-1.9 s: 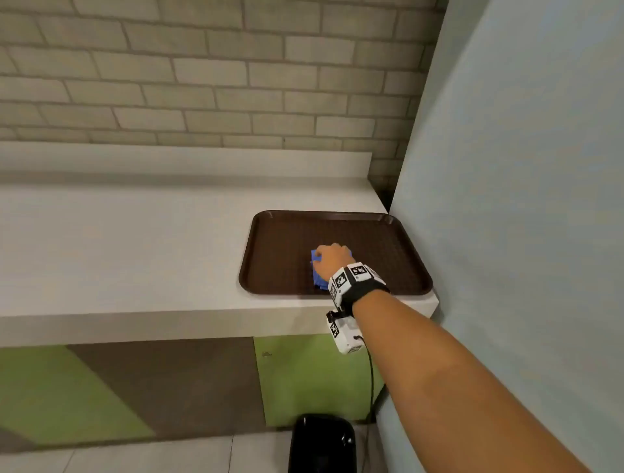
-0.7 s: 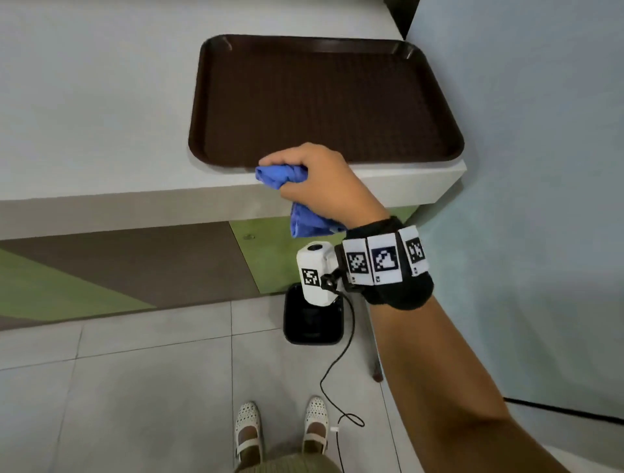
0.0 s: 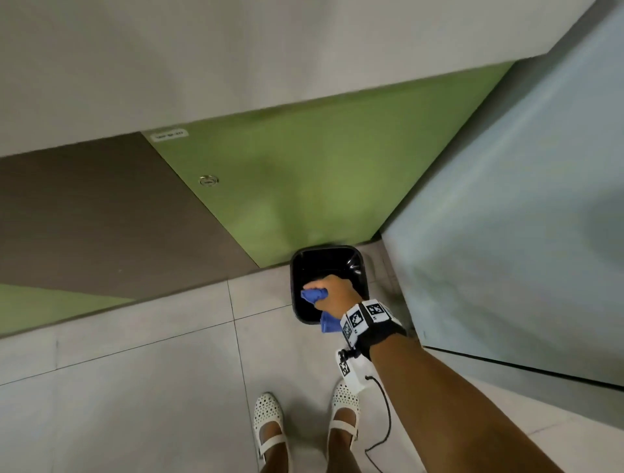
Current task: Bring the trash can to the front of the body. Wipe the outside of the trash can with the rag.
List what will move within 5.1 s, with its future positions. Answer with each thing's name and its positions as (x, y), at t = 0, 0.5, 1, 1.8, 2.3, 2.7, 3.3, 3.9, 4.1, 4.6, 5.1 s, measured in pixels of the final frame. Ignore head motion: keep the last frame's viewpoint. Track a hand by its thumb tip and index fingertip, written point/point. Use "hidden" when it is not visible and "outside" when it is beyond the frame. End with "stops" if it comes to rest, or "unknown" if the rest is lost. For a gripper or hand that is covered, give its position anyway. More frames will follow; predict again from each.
blue rag: hidden (336, 313) (332, 313) (342, 285) (331, 294) (315, 291) (315, 284) (317, 282) (318, 286) (333, 285) (344, 278)
black plastic trash can: (329, 276) (329, 276) (329, 276) (327, 305) (330, 307) (328, 304) (329, 303) (327, 307) stops

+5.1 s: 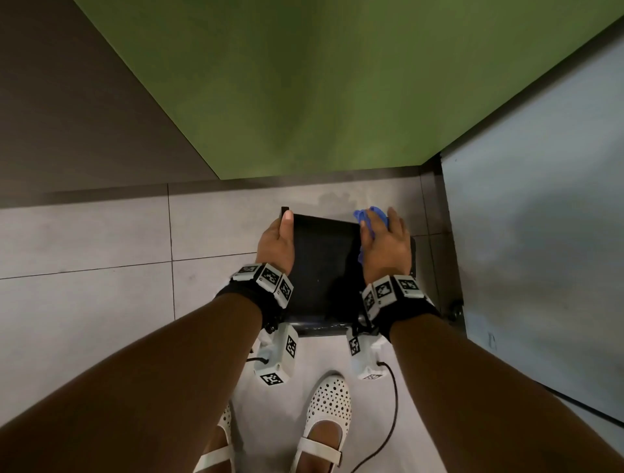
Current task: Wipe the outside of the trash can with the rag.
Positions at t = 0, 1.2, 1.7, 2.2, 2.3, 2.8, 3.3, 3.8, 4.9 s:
blue rag: (371, 221) (360, 225) (326, 250) (404, 262) (364, 256) (409, 277) (345, 279) (398, 281) (388, 244)
black plastic trash can: (341, 273) (342, 276) (352, 278) (344, 279) (346, 279) (347, 281) (347, 278) (345, 279) (339, 260)
left hand: (287, 210)/(287, 211) (283, 213)/(293, 223) (286, 214)/(289, 216) (288, 214)/(291, 215) (288, 213)/(291, 215) (287, 217)/(290, 221) (288, 216)/(288, 216) (282, 277)/(294, 306) (277, 220)/(282, 255)
right hand: (367, 227)/(373, 209) (356, 231)/(357, 212) (313, 270)/(320, 240) (387, 271)/(405, 246) (351, 272)/(363, 237) (395, 287)/(413, 263) (340, 299)/(341, 268) (382, 290)/(397, 263) (382, 250)/(391, 227)

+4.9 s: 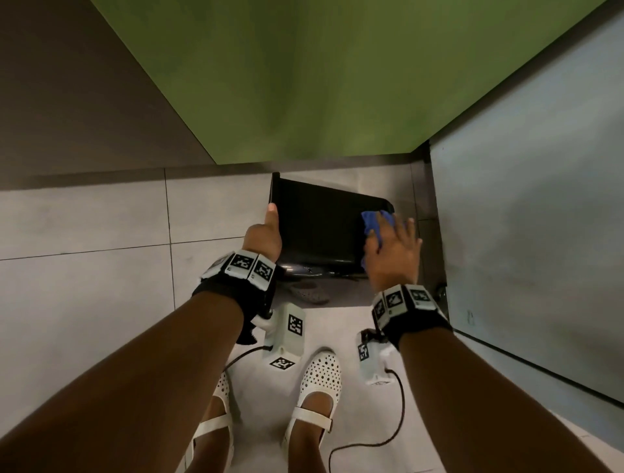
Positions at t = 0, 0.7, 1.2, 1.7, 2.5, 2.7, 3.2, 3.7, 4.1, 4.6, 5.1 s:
blue rag: (376, 227) (378, 232) (296, 216) (349, 210) (362, 203) (363, 203) (286, 248) (307, 235) (317, 245) (359, 244) (356, 265)
black plastic trash can: (330, 242) (330, 237) (338, 232) (332, 234) (317, 231) (314, 240) (325, 296) stops
left hand: (271, 203)/(276, 237) (270, 192)/(268, 223) (270, 187)/(272, 218) (258, 199)/(257, 207) (282, 200)/(288, 234) (277, 198)/(283, 238) (258, 222)/(280, 255) (265, 224)/(279, 263) (264, 222)/(275, 261) stops
right hand: (371, 233)/(379, 212) (375, 238)/(381, 218) (287, 227)/(287, 199) (342, 216)/(349, 198) (361, 203)/(369, 188) (362, 201)/(368, 186) (279, 263)/(281, 233) (297, 247)/(303, 224) (307, 255)/(314, 230) (344, 245)/(357, 227) (339, 278)/(349, 252)

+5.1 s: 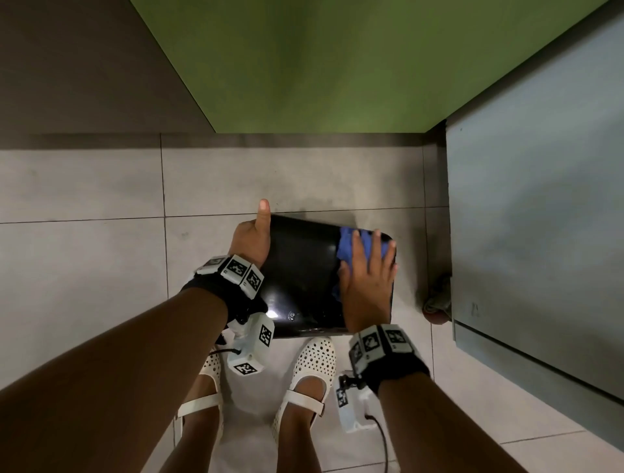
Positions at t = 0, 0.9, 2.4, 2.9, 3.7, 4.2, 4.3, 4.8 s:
blue rag: (360, 248) (368, 221) (371, 218) (316, 220) (301, 215) (358, 196) (314, 192) (364, 206)
black plastic trash can: (324, 277) (333, 241) (326, 224) (333, 228) (334, 220) (331, 215) (335, 212) (327, 214)
left hand: (265, 198)/(273, 237) (275, 159)/(278, 206) (269, 211)/(280, 256) (268, 191)/(274, 225) (272, 175)/(267, 215) (264, 164)/(261, 196) (263, 168)/(262, 189) (275, 142)/(277, 178)
right hand: (342, 261)/(354, 234) (355, 231)/(369, 200) (358, 222)/(377, 195) (308, 234)/(311, 202) (292, 232)/(295, 198) (350, 204)/(363, 180) (303, 200)/(312, 171) (355, 213)/(365, 186)

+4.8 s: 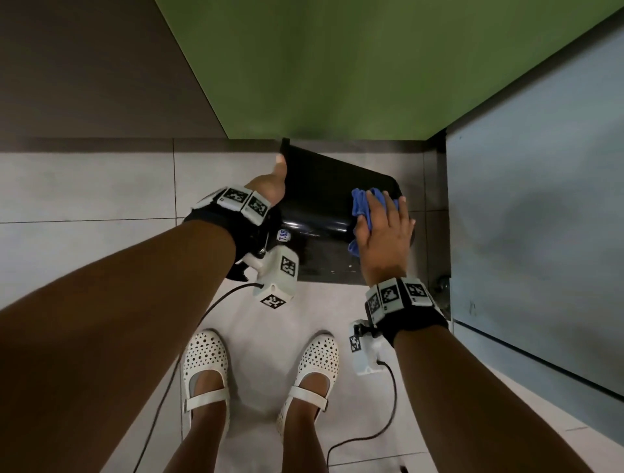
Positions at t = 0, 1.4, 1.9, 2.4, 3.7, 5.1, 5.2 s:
blue rag: (369, 210) (303, 207) (398, 243) (313, 218) (309, 210) (365, 224) (365, 223)
black plastic trash can: (333, 216) (336, 247) (332, 247) (336, 248) (334, 244) (324, 238) (324, 239)
left hand: (287, 150)/(287, 182) (280, 172)/(285, 214) (278, 173)/(282, 214) (281, 172)/(281, 213) (272, 172)/(278, 212) (283, 224)/(288, 257) (282, 244)/(284, 279)
right hand: (360, 216)/(370, 191) (288, 222)/(297, 192) (391, 247)/(409, 233) (299, 236)/(309, 206) (299, 226)/(302, 199) (354, 232)/(368, 206) (353, 232)/(367, 206)

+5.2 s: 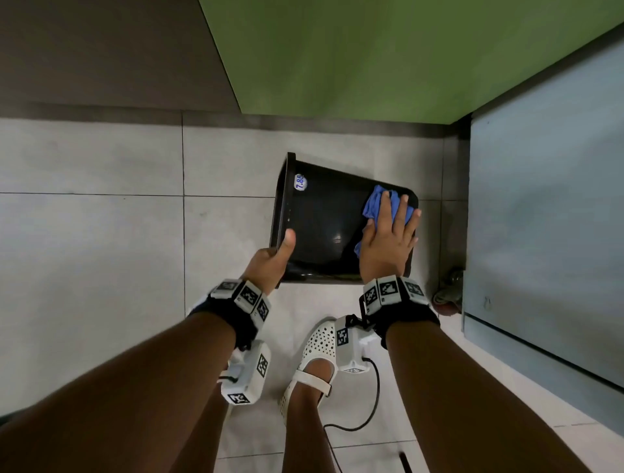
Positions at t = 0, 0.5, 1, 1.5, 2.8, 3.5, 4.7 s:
blue rag: (384, 209) (354, 188) (373, 191) (316, 181) (399, 192) (376, 185) (326, 170)
black plastic trash can: (340, 223) (339, 210) (345, 219) (357, 211) (347, 211) (351, 207) (351, 213)
left hand: (297, 227)/(296, 264) (289, 188)/(305, 232) (284, 174)/(291, 209) (289, 160)/(288, 192) (281, 155)/(278, 175) (297, 130)/(313, 173) (290, 155)/(303, 189)
right hand: (371, 218)/(387, 191) (346, 196)/(356, 165) (368, 196)/(374, 173) (302, 194)/(308, 165) (397, 198)/(407, 179) (370, 189)/(380, 163) (315, 187)/(324, 152)

